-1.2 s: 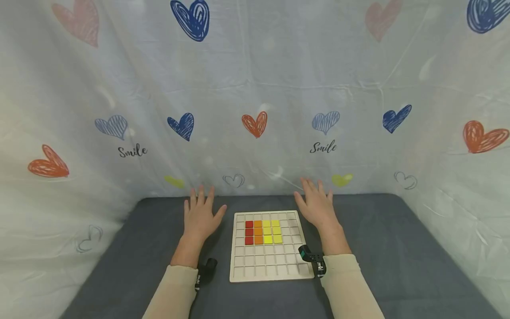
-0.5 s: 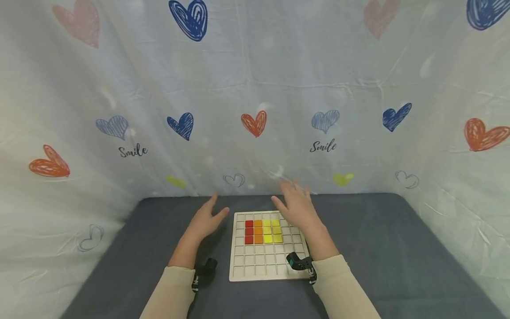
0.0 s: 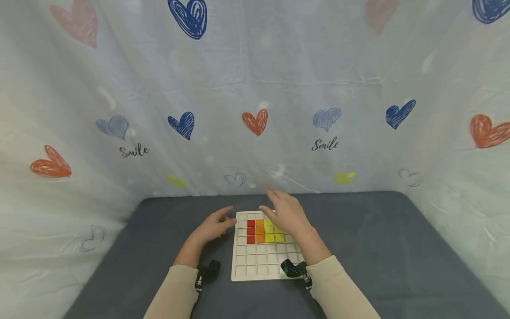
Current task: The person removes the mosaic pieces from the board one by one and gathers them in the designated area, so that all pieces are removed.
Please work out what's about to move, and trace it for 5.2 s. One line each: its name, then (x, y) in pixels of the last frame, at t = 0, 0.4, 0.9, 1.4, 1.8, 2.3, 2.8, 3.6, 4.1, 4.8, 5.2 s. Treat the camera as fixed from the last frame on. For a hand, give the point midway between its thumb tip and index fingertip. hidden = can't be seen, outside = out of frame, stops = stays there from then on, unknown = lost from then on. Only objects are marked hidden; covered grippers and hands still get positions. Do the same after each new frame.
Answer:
red square mosaic tile: (251, 222) (251, 222) (251, 222) (251, 222) (250, 223) (249, 222) (251, 218) (268, 204) (285, 203) (307, 212) (308, 218)
left hand: (233, 214) (237, 221) (238, 227) stops
right hand: (261, 199) (254, 211) (250, 224) (251, 223) (252, 223) (249, 222) (250, 219) (268, 205) (285, 203) (308, 212) (310, 218)

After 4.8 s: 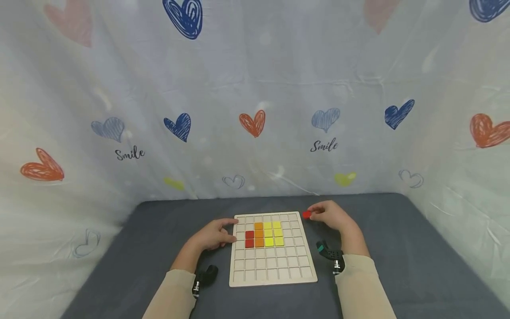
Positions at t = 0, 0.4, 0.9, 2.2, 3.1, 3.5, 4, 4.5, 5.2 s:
orange square mosaic tile: (259, 226) (259, 226) (259, 226) (259, 226) (258, 224) (256, 223) (263, 212) (278, 202) (304, 197)
right hand: (308, 214) (310, 221) (309, 218) (262, 211) (258, 225) (256, 224) (264, 214) (280, 203) (308, 197)

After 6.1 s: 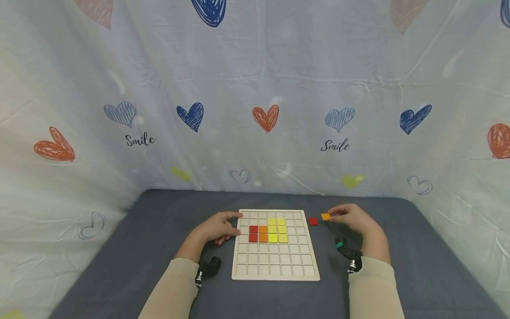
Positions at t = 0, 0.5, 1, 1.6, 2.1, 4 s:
right hand: (328, 218) (327, 222) (324, 215) (297, 206) (276, 215) (272, 218)

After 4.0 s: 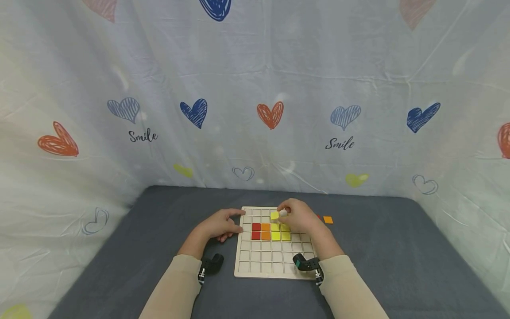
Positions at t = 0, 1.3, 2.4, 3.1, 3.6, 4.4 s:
yellow square mosaic tile: (275, 215) (311, 197) (342, 213) (340, 219) stops
right hand: (275, 216) (313, 197) (344, 214) (344, 218) (336, 200) (306, 194)

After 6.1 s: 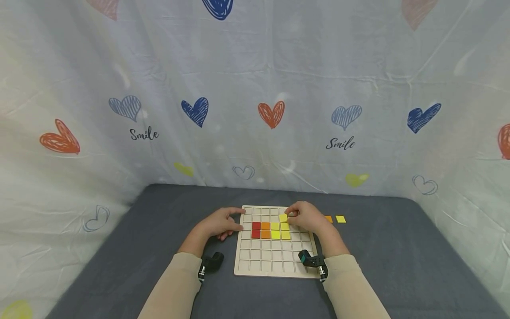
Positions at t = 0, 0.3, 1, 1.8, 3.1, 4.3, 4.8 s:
yellow square mosaic tile: (284, 217) (285, 213) (305, 199) (341, 199) (354, 217) stops
right hand: (284, 217) (286, 212) (308, 198) (343, 199) (359, 216) (297, 194) (270, 210)

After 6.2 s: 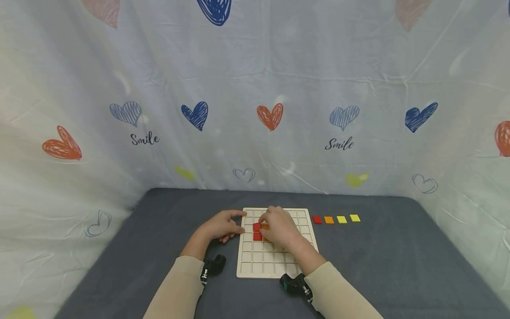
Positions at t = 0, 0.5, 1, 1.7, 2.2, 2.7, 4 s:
red square mosaic tile: (257, 227) (259, 219) (274, 208) (304, 204) (319, 219) (320, 229) (321, 230)
right hand: (258, 227) (261, 221) (276, 209) (306, 204) (322, 221) (323, 231) (285, 208)

